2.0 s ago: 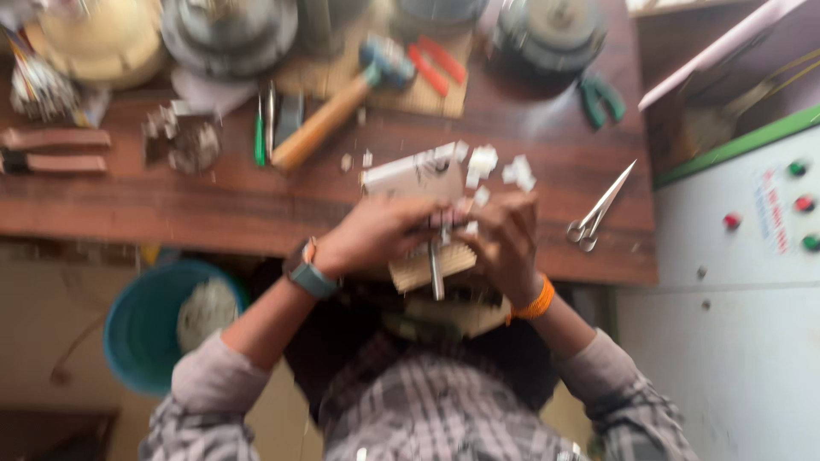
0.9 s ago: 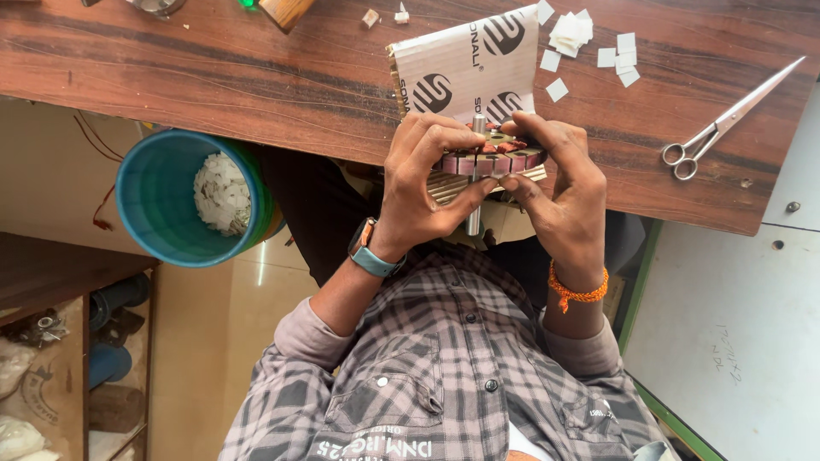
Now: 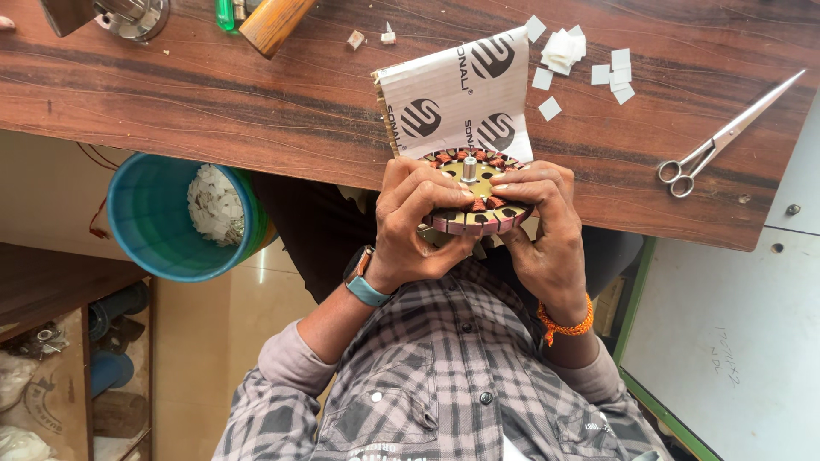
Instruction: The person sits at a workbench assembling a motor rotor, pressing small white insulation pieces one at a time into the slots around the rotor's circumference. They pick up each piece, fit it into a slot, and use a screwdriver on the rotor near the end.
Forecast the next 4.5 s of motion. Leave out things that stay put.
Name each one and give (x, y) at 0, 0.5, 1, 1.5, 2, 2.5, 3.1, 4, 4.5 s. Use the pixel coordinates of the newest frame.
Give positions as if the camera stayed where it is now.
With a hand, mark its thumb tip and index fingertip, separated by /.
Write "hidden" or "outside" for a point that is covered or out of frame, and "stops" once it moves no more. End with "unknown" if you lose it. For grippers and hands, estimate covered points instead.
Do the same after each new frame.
round motor rotor with copper coils and steel shaft: (471, 192) (460, 188) (455, 178) (458, 152) (473, 128) (468, 136) (458, 138) (472, 112) (457, 102)
folded corrugated cardboard with white printed face: (459, 115) (458, 124) (456, 125) (458, 124) (454, 121) (454, 121) (454, 121) (449, 125) (446, 133)
left hand: (479, 225)/(469, 198) (467, 198)/(447, 172) (456, 190)/(453, 165) (460, 165)/(458, 125) (475, 143)/(471, 105) (468, 149)/(457, 112) (459, 161)/(472, 111) (473, 131)/(493, 90) (460, 141)/(472, 77)
right hand: (482, 217)/(499, 191) (472, 193)/(484, 156) (470, 179)/(491, 117) (478, 172)/(504, 142) (487, 140)/(488, 129) (492, 146)/(510, 126) (481, 145)/(510, 133) (508, 138)/(496, 133) (499, 138)/(493, 119)

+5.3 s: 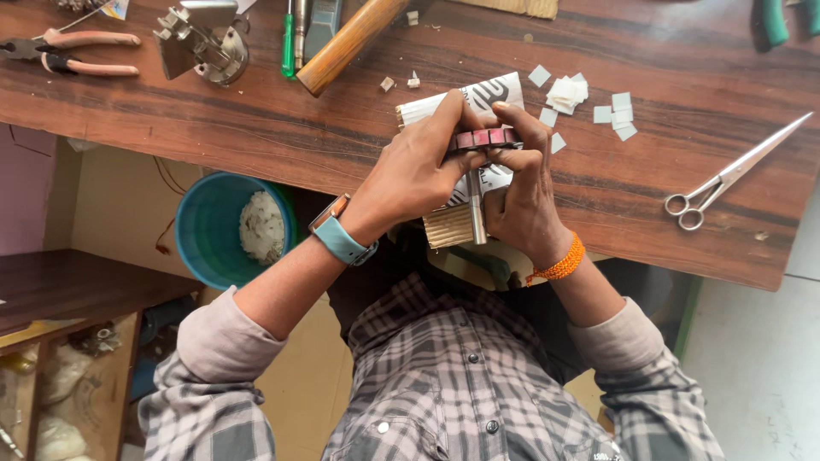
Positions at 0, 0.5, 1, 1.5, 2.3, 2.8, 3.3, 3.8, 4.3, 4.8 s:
steel scissors: (729, 177) (729, 177) (729, 177) (729, 177) (729, 177) (721, 182) (666, 268) (511, 300) (540, 308) (698, 199)
small white insulation square: (557, 142) (557, 142) (565, 207) (576, 255) (475, 269) (454, 253) (480, 259) (500, 268) (494, 260) (485, 281)
left hand: (478, 158)/(468, 128) (472, 174)/(460, 139) (465, 164)/(467, 135) (482, 192)/(491, 133) (473, 265)/(486, 264) (456, 250)/(470, 242) (481, 255)/(492, 249) (501, 260)/(507, 258) (493, 254)/(502, 251) (479, 276)/(487, 268)
right hand: (497, 177)/(493, 149) (577, 177)/(570, 145) (543, 236)/(570, 198) (577, 249)/(583, 244) (667, 228)/(684, 218) (679, 237)/(683, 229) (618, 311)/(646, 274) (493, 374)/(487, 321) (530, 357)/(521, 324) (686, 239)/(705, 202)

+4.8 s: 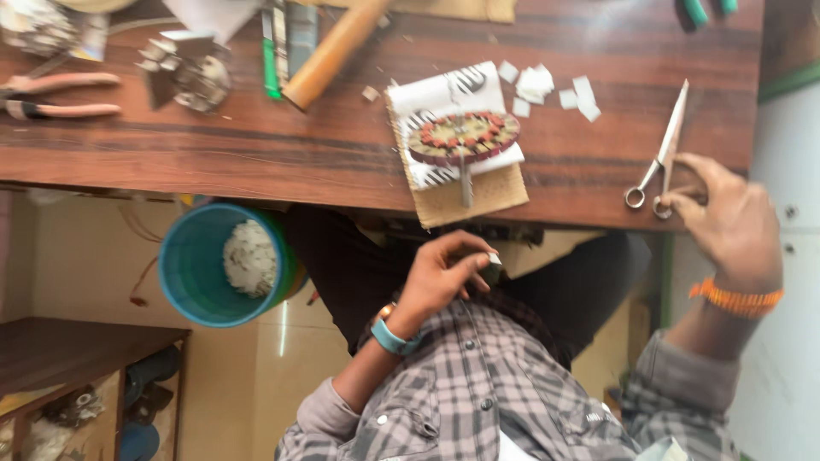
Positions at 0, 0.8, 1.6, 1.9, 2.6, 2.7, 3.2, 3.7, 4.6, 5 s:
small white insulation square: (493, 259) (483, 242) (462, 215) (468, 213) (466, 221) (467, 221) (473, 225) (464, 224) hidden hidden
left hand: (484, 257)/(490, 250) (476, 243)/(479, 240) (463, 217)/(459, 214) (480, 216)/(476, 206) (462, 222)/(462, 215) (464, 225)/(462, 220) (468, 228)/(465, 229) (467, 228)/(461, 229) (453, 255)/(451, 242) (468, 251)/(463, 237)
right hand: (661, 195)/(670, 161) (488, 252)/(490, 242) (468, 214)/(465, 205) (482, 213)/(477, 209) (467, 226)/(472, 216) (465, 232)/(472, 222) (475, 234)/(483, 226) (467, 226)/(462, 218) (457, 238)/(455, 238) (475, 237)/(468, 238)

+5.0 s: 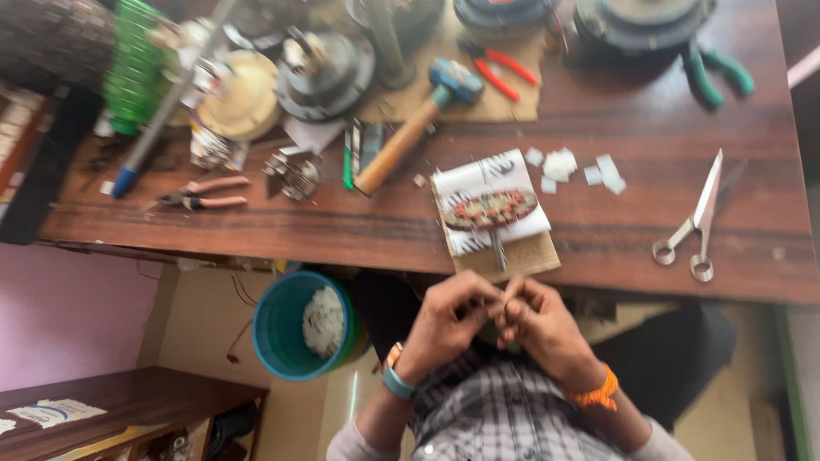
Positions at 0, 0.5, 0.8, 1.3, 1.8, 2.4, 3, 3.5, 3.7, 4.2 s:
round motor rotor with copper coils and steel shaft: (489, 209) (498, 215) (492, 196) (495, 201) (501, 199) (497, 206) (508, 206) (508, 206) (501, 212) (489, 229)
small white insulation square: hidden (601, 305) (583, 257) (516, 203) (527, 199) (515, 210) (523, 209) hidden hidden hidden
left hand: (500, 314)/(495, 300) (503, 225)/(511, 188) (499, 209)/(475, 149) (508, 221)/(479, 145) (519, 217)/(508, 150) (503, 218)/(510, 197) (522, 222)/(517, 195) (524, 225)/(519, 193) (518, 237)/(519, 188) (505, 243)/(479, 204)
right hand: (514, 303)/(509, 305) (604, 306)/(604, 296) (584, 250)/(593, 247) (522, 205)/(523, 198) (535, 198)/(536, 192) (525, 209)/(527, 205) (533, 217)/(528, 212) (535, 211)/(523, 205) (523, 222)/(526, 210) (502, 241)/(514, 207)

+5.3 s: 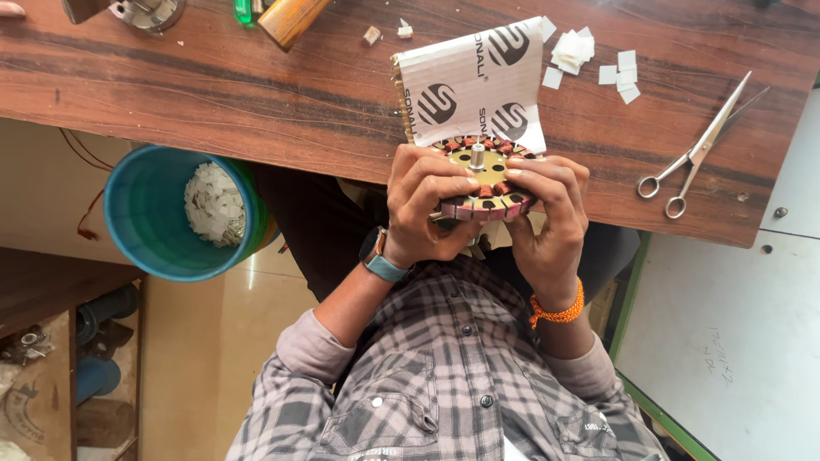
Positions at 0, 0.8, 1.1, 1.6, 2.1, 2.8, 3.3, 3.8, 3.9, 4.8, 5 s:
round motor rotor with copper coils and steel shaft: (479, 178) (480, 169) (476, 157) (483, 156) (477, 168) (466, 168) (474, 110) (487, 107) (490, 106) (477, 103) (483, 96)
left hand: (492, 211)/(474, 181) (492, 192)/(469, 168) (483, 177)/(463, 135) (478, 170)/(490, 134) (474, 181)/(483, 150) (464, 184)/(465, 141) (472, 139)/(456, 83) (473, 140)/(499, 97) (486, 137)/(506, 97) (467, 155)/(428, 66) (336, 87)/(320, 46)
right hand: (492, 202)/(513, 169) (494, 186)/(512, 159) (487, 163)/(519, 120) (491, 153)/(510, 122) (485, 158)/(503, 132) (479, 163)/(492, 136) (496, 108)/(499, 89) (497, 111)/(499, 84) (496, 111)/(499, 85) (496, 113)/(502, 79) (493, 111)/(504, 74)

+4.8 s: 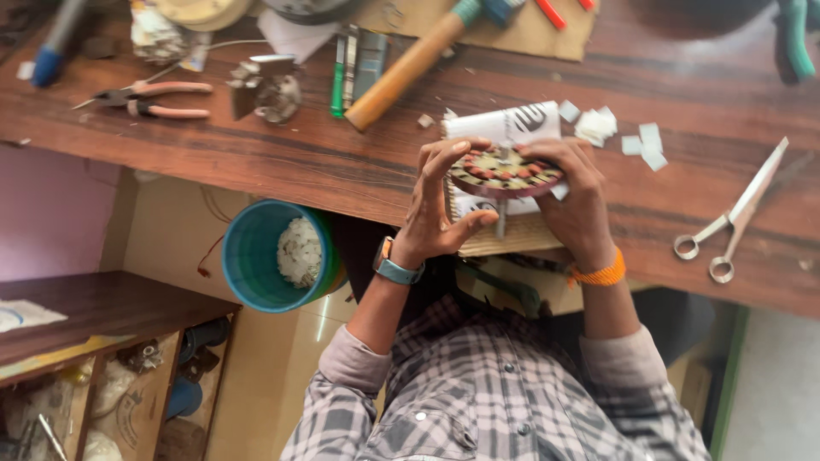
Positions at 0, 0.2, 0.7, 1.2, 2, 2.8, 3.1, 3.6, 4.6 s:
green-handled screwdriver: (338, 82) (338, 82) (338, 77) (338, 86) (464, 320) (623, 223) (614, 218) (606, 204) (546, 192)
left hand: (493, 211)/(456, 143) (391, 159)/(383, 131) (346, 96)/(327, 79) (335, 110)/(322, 113) (490, 327)/(470, 295) (491, 197)/(487, 178) (492, 193)/(486, 180) (495, 202)/(474, 153) (521, 201)/(534, 164)
right hand: (529, 179)/(530, 152) (527, 177)/(532, 148) (535, 203)/(573, 159) (603, 189)/(602, 182) (462, 311)/(464, 282) (623, 240)/(662, 215) (614, 234)/(653, 209) (602, 210)/(633, 195) (527, 205)/(547, 172)

